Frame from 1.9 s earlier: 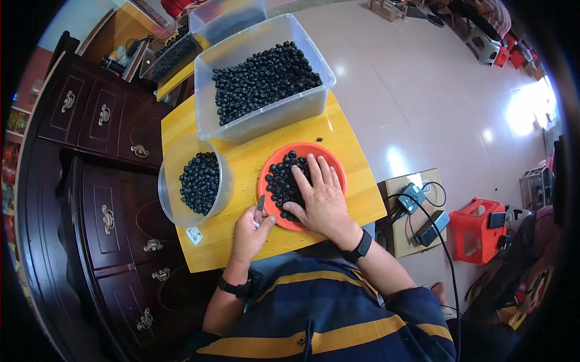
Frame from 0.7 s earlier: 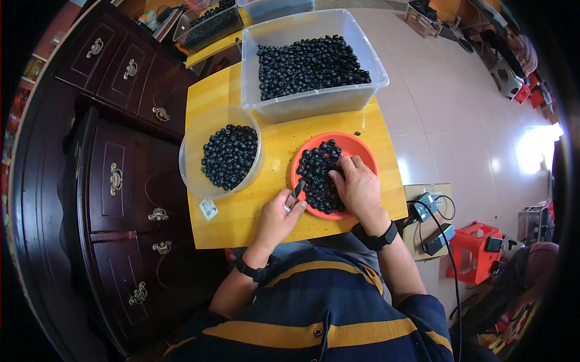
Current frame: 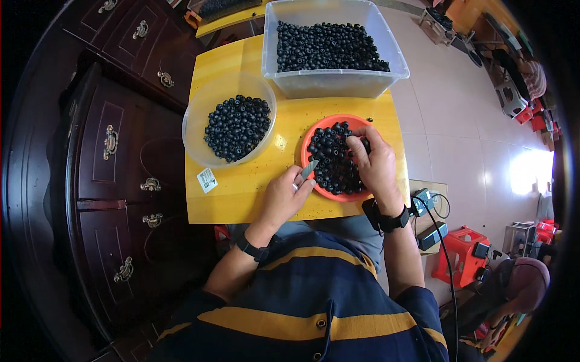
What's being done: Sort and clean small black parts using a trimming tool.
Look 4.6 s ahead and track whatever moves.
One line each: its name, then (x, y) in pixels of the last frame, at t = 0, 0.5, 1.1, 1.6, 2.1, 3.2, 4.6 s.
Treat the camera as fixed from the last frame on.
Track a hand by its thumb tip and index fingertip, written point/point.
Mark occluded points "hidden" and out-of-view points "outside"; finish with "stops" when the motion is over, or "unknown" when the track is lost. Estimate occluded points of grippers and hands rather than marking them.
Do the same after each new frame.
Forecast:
small metal trimming blade: (306, 171) (305, 174) (302, 179) (297, 174) (297, 172) (316, 181) (290, 173)
handful of small black parts: (364, 146) (368, 160) (348, 172) (351, 178) (354, 181) (339, 190) (339, 200)
left hand: (313, 182)/(303, 179) (312, 188)/(302, 178) (309, 193)/(298, 181) (306, 190)/(295, 177) (306, 187)/(298, 175) (318, 188)/(319, 182) (308, 180)/(307, 179)
right hand: (349, 139)/(356, 137) (381, 135)/(365, 137) (359, 151)/(337, 142) (356, 155)/(337, 152) (361, 157)/(344, 149) (341, 165)/(323, 162) (331, 176)/(324, 177)

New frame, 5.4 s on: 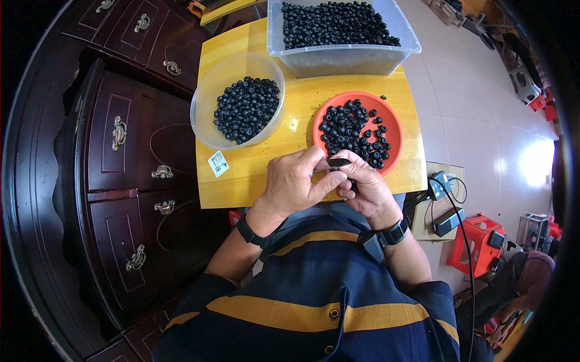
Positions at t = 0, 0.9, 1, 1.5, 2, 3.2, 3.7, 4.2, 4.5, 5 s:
small metal trimming blade: (335, 163) (336, 160) (336, 160) (333, 157) (336, 158) (257, 113) (341, 169) (346, 169) (346, 171) (334, 161)
left hand: (346, 175)/(326, 162) (347, 174)/(325, 162) (346, 174)/(325, 162) (344, 172)/(325, 163) (344, 171)/(326, 159) (269, 121)/(256, 106) (337, 177)/(336, 163) (343, 182)/(337, 164) (343, 183)/(337, 167) (330, 168)/(326, 156)
right hand: (342, 160)/(338, 160) (344, 156)/(342, 158) (343, 157)/(340, 159) (346, 158)/(341, 160) (346, 156)/(341, 158) (354, 142)/(328, 143) (354, 144)/(323, 143) (354, 143)/(325, 140) (354, 143)/(324, 141) (344, 155)/(340, 158)

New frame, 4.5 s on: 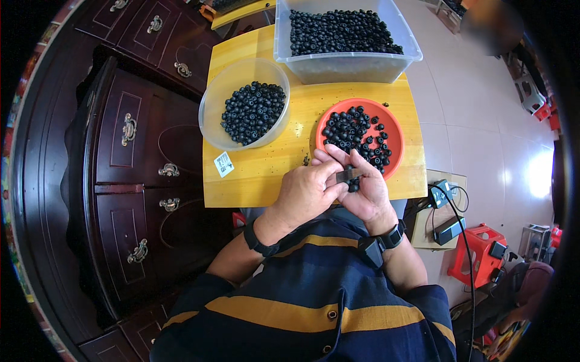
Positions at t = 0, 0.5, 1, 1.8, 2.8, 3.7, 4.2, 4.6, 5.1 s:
small metal trimming blade: (346, 176) (335, 165) (334, 164) (338, 161) (340, 167) (331, 172) (343, 172) (338, 166) (337, 186)
left hand: (343, 187)/(338, 172) (330, 172)/(327, 160) (337, 171)/(340, 153) (348, 177)/(325, 165) (345, 178)/(325, 171) (328, 177)/(331, 156) (339, 178)/(336, 166) (336, 171)/(333, 160) (339, 172)/(337, 163)
right hand: (355, 148)/(326, 146) (345, 159)/(341, 162) (345, 162)/(338, 159) (355, 163)/(347, 155) (352, 168)/(344, 162) (352, 150)/(324, 149) (355, 151)/(331, 149) (344, 162)/(337, 160) (351, 159)/(342, 157)

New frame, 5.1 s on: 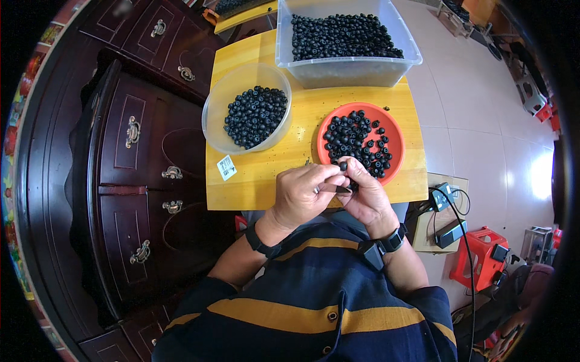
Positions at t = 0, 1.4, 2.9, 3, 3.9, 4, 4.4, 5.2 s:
small metal trimming blade: (338, 189) (343, 171) (349, 177) (348, 176) (325, 159) (325, 159) (336, 157) (350, 165)
left hand: (340, 175)/(338, 167) (350, 180)/(329, 177) (344, 184)/(344, 171) (343, 184)/(344, 170) (344, 171)/(344, 165) (346, 169)/(345, 166) (348, 171)/(342, 166) (352, 173)/(346, 156)
right hand: (352, 162)/(343, 160) (351, 164)/(348, 168) (361, 155)/(334, 156) (361, 156)/(334, 156) (354, 170)/(346, 165) (356, 168)/(347, 165) (360, 168)/(354, 165) (357, 163)/(354, 161)

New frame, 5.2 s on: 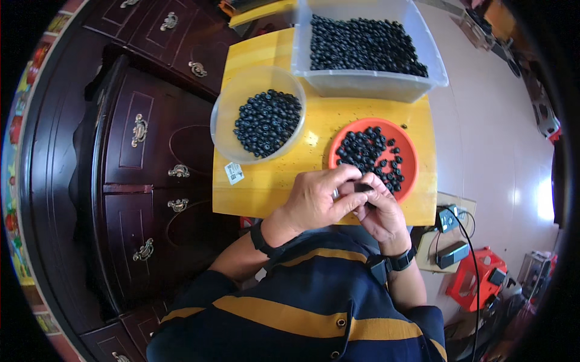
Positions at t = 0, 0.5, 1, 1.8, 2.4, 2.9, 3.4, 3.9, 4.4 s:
small metal trimming blade: (361, 187) (281, 137) (368, 197) (362, 197) (362, 192) (361, 209) (355, 168) (361, 175) (364, 177)
handful of small black parts: (369, 205) (370, 198) (371, 204) hidden hidden hidden (381, 176) (369, 184) (372, 191)
left hand: (361, 196)/(357, 178) (291, 144)/(281, 123) (361, 202)/(363, 183) (354, 195)/(352, 187) (361, 195)/(366, 178) (364, 193)/(367, 182) (353, 182)/(345, 174) (364, 192)/(350, 182) (370, 193)/(350, 181)
right hand: (368, 185)/(365, 182) (379, 169)/(357, 165) (372, 175)/(349, 168) (366, 175)/(354, 179) (371, 175)/(360, 175) (375, 173)/(367, 178) (393, 166)/(383, 170) (379, 173)/(371, 177) (371, 175)/(367, 176)

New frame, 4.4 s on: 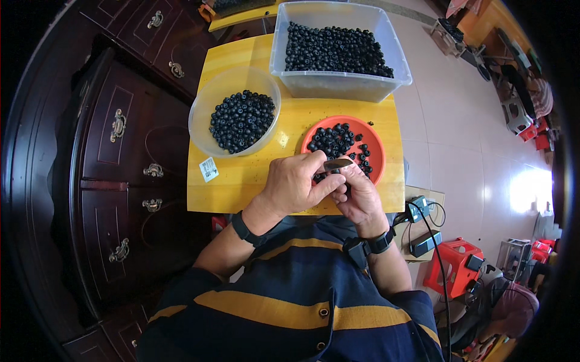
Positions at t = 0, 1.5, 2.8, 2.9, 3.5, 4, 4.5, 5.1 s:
small metal trimming blade: (335, 164) (340, 186) (327, 181) (328, 182) (326, 168) (327, 170) (319, 168) (254, 134)
handful of small black parts: (343, 177) hidden hidden hidden (329, 175) (329, 176) (329, 172) hidden
left hand: (342, 178)/(323, 168) (335, 193)/(332, 177) (323, 183)/(325, 168) (322, 181)/(324, 169) (335, 185)/(316, 174) (335, 182)/(316, 177) (326, 178)/(318, 167) (260, 145)/(249, 129)
right hand: (342, 163)/(338, 164) (345, 154)/(318, 154) (337, 167)/(330, 166) (338, 166)/(330, 163) (338, 164)/(332, 166) (335, 166)/(329, 169) (338, 164)/(333, 166) (345, 167)/(349, 156)

